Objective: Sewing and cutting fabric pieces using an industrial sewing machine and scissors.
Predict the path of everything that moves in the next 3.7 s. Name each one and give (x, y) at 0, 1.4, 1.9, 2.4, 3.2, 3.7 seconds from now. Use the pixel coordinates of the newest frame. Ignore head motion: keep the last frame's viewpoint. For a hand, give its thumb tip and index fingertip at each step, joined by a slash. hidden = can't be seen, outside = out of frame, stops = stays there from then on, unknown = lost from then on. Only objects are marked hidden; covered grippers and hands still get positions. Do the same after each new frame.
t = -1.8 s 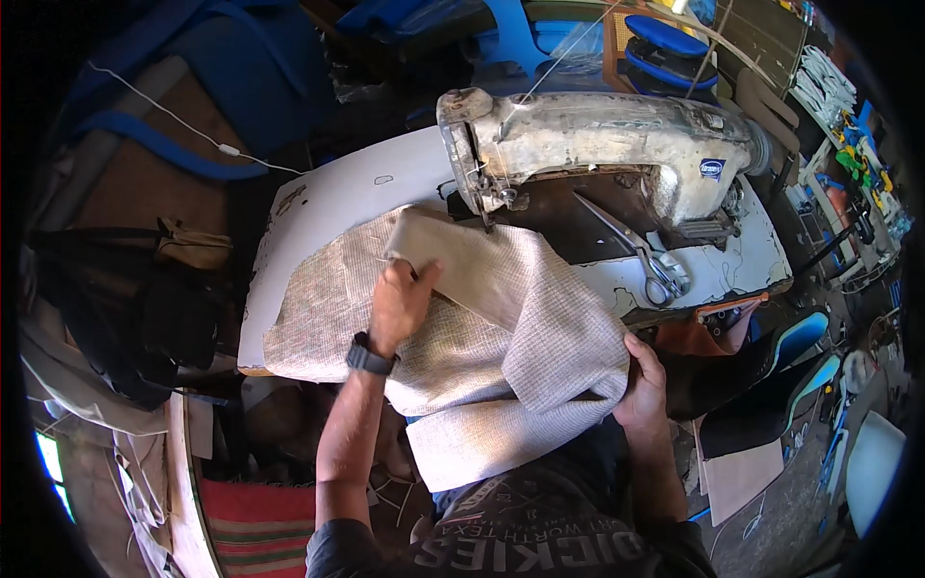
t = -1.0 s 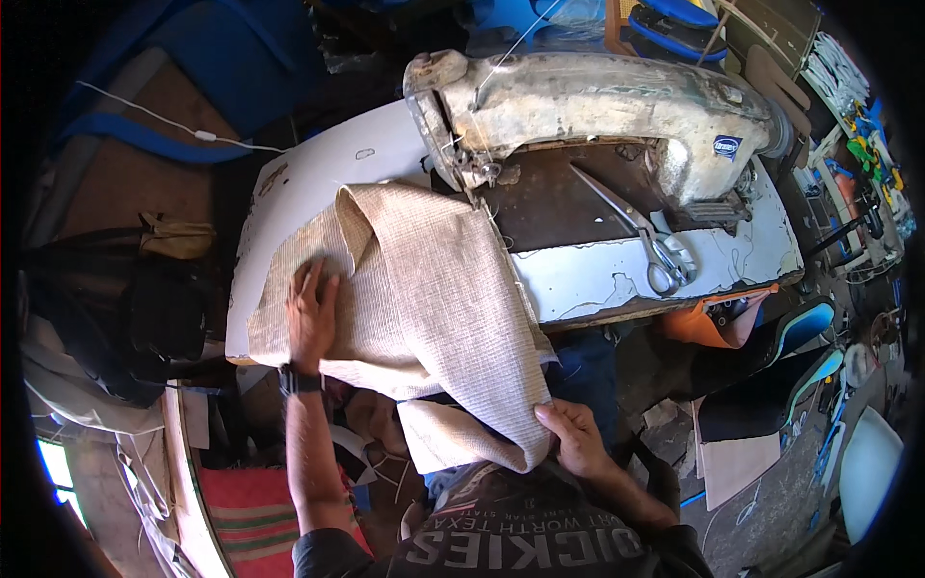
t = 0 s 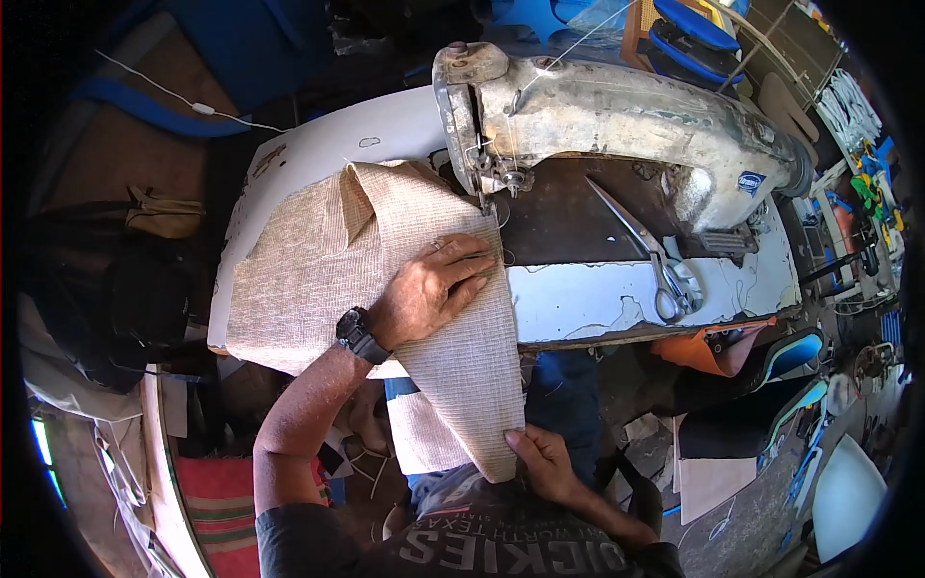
beige woven fabric: (383, 282) (379, 287) (376, 285) (372, 274) (367, 260) (355, 256)
left hand: (475, 285)/(488, 259) (476, 419)/(494, 408) (484, 412)/(494, 409) (423, 302)/(424, 268) (423, 269)/(425, 239) (434, 229)/(437, 203)
right hand: (509, 436)/(493, 444) (477, 470)/(479, 457) (521, 348)/(505, 316) (512, 350)/(503, 332) (516, 314)/(501, 296) (527, 273)/(510, 257)

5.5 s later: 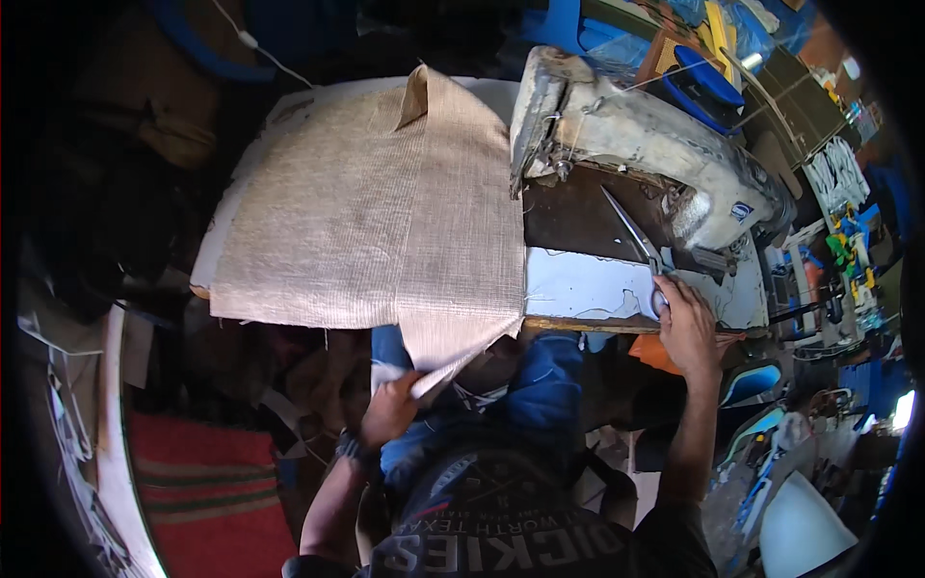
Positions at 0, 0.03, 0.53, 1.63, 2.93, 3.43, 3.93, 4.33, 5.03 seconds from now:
beige woven fabric: (387, 217) (387, 218) (382, 215) (370, 200) (374, 202) (374, 202) (377, 218) (377, 218) (365, 244)
large metal scissors: (652, 257) (652, 258) (659, 293) (555, 261) (579, 278) (588, 288) (593, 355) (445, 337) (370, 397)
left hand: (423, 400)/(422, 382) (415, 412)/(416, 396) (417, 318)/(420, 263) (483, 250)/(493, 254) (492, 257)/(499, 260) (494, 267)/(502, 265) (386, 412)/(390, 405) (233, 301)/(247, 300) (246, 342)/(260, 342)
right hand: (664, 300)/(663, 277) (665, 302)/(664, 276) (670, 335)/(677, 316) (558, 328)/(588, 279) (581, 330)/(611, 301) (587, 338)/(616, 318) (578, 363)/(578, 362) (462, 419)/(470, 381) (390, 444)/(409, 417)

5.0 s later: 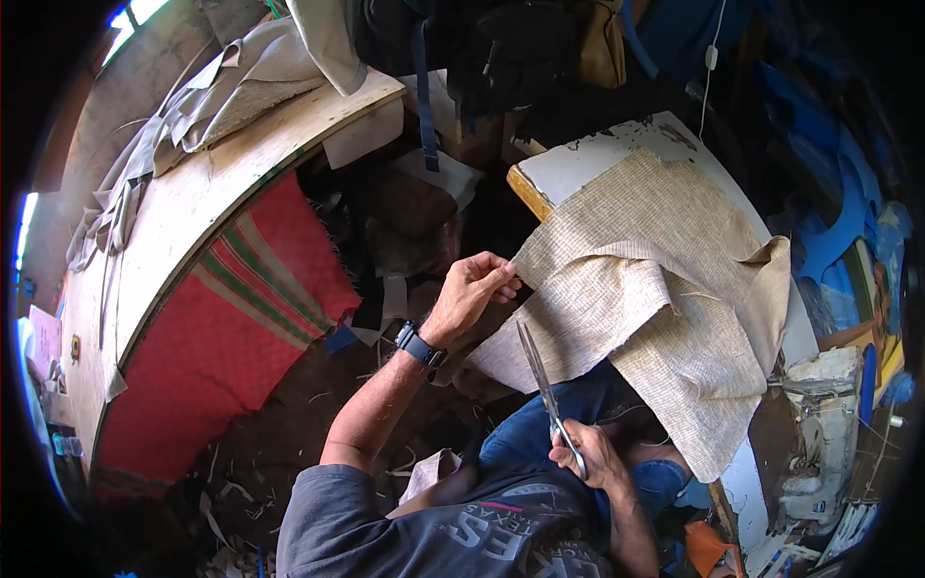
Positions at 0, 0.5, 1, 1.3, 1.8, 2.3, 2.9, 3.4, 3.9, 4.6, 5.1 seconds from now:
beige woven fabric: (650, 296) (654, 296) (655, 297) (656, 297) (655, 298) (656, 295) (685, 298) (705, 317) (703, 331) (711, 336) (713, 346)
large metal scissors: (551, 405) (536, 343) (535, 341) (527, 344) (503, 353) (503, 354) (650, 471) (764, 472) (772, 470) stops
left hand: (510, 262)/(514, 272) (507, 266)/(507, 278) (510, 266)/(509, 277) (508, 267)/(505, 277) (504, 265)/(501, 275) (502, 265)/(498, 277) (521, 246)/(524, 239) (581, 260)/(578, 250) (631, 268)/(635, 252) (718, 358)/(737, 342) (693, 446)/(715, 441)
right hand: (542, 457)/(560, 446) (520, 385)/(543, 386) (516, 380)/(543, 381) (506, 379)/(526, 386) (484, 376)/(485, 397) (483, 376)/(488, 400) (600, 497)/(632, 500) (742, 483)/(754, 493) (644, 464)/(639, 444) (625, 492)/(614, 476) (621, 509)/(612, 492)

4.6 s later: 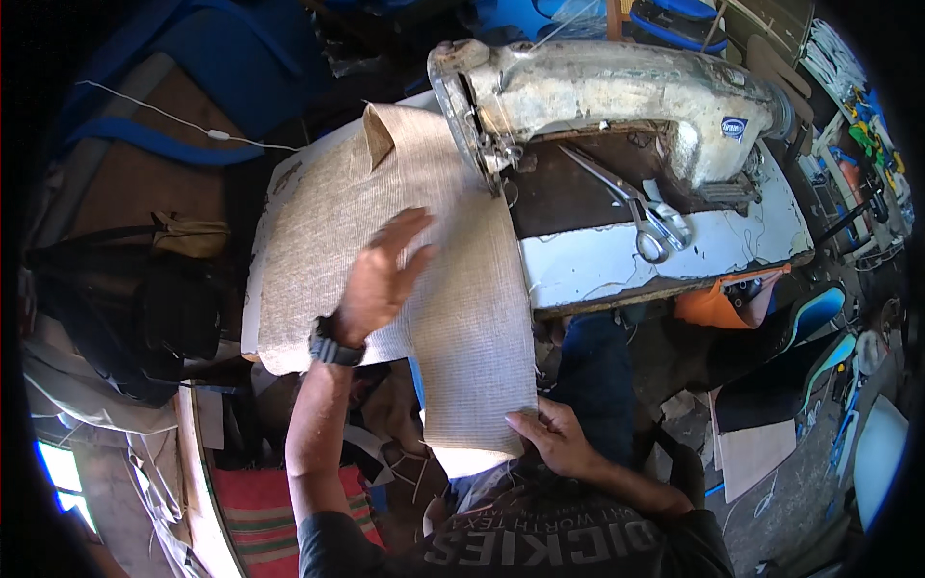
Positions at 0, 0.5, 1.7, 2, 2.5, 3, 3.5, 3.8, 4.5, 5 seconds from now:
beige woven fabric: (397, 260) (403, 264) (398, 256) (401, 254) (399, 257) (400, 258) (400, 257) (398, 256) (398, 247) (395, 232)
left hand: (427, 254)/(425, 223) (509, 318)/(521, 288) (491, 363)/(503, 367) (506, 373)/(512, 372) (483, 369)/(497, 370) (500, 370)/(509, 374) (516, 374)/(521, 376) (517, 373)/(521, 374) (435, 290)/(431, 252) (433, 269)/(430, 232)
right hand: (510, 415)/(495, 411) (523, 430)/(508, 423) (540, 306)/(545, 302) (634, 269)/(644, 251) (532, 313)/(535, 302) (545, 318)/(540, 300) (575, 296)/(567, 280) (547, 325)/(526, 303) (536, 328)/(528, 314) (535, 304)/(525, 290)

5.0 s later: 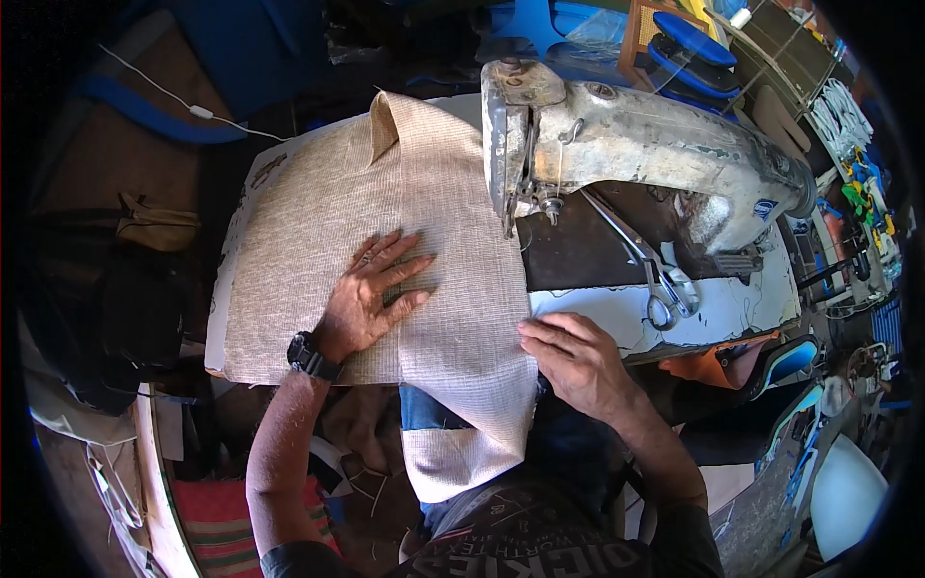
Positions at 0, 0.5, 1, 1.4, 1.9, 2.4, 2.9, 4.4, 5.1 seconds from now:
beige woven fabric: (387, 257) (394, 232) (394, 232) (395, 240) (393, 248) (398, 276) (399, 265) (398, 232) (395, 229)
left hand: (428, 305)/(426, 261) (423, 257)/(425, 223) (411, 227)/(408, 199) (390, 421)/(391, 410) (425, 363)/(428, 338) (437, 386)/(436, 355) (433, 434)/(435, 392) (428, 310)/(443, 284) (425, 302)/(435, 252)
right hand: (535, 356)/(527, 342) (532, 312)/(520, 292) (528, 285)/(519, 273) (480, 463)/(484, 430) (418, 470)/(417, 465) (489, 505)/(470, 515) (513, 356)/(504, 328) (517, 387)/(501, 361) (523, 370)/(494, 336)

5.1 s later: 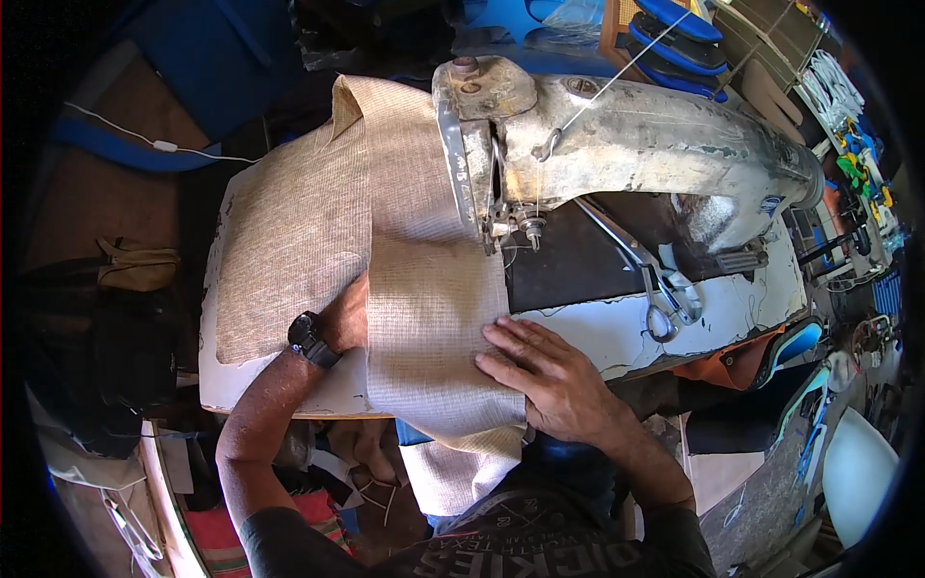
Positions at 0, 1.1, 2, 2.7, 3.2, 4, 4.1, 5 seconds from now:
beige woven fabric: (370, 253) (366, 255) (345, 283) (343, 311) (345, 314) (357, 327) (359, 327) (367, 331)
left hand: (411, 324)/(418, 268) (402, 298)/(413, 262) (417, 342)/(429, 302) (436, 356)/(447, 320) (445, 361)/(454, 326) (477, 360)/(482, 328) (483, 361)/(487, 327) (493, 386)/(488, 339)
right hand: (518, 391)/(484, 360) (481, 380)/(463, 341) (443, 362)/(444, 317) (466, 365)/(469, 318) (463, 347)/(460, 308) (487, 347)/(479, 302) (490, 348)/(480, 300) (493, 344)/(479, 309)

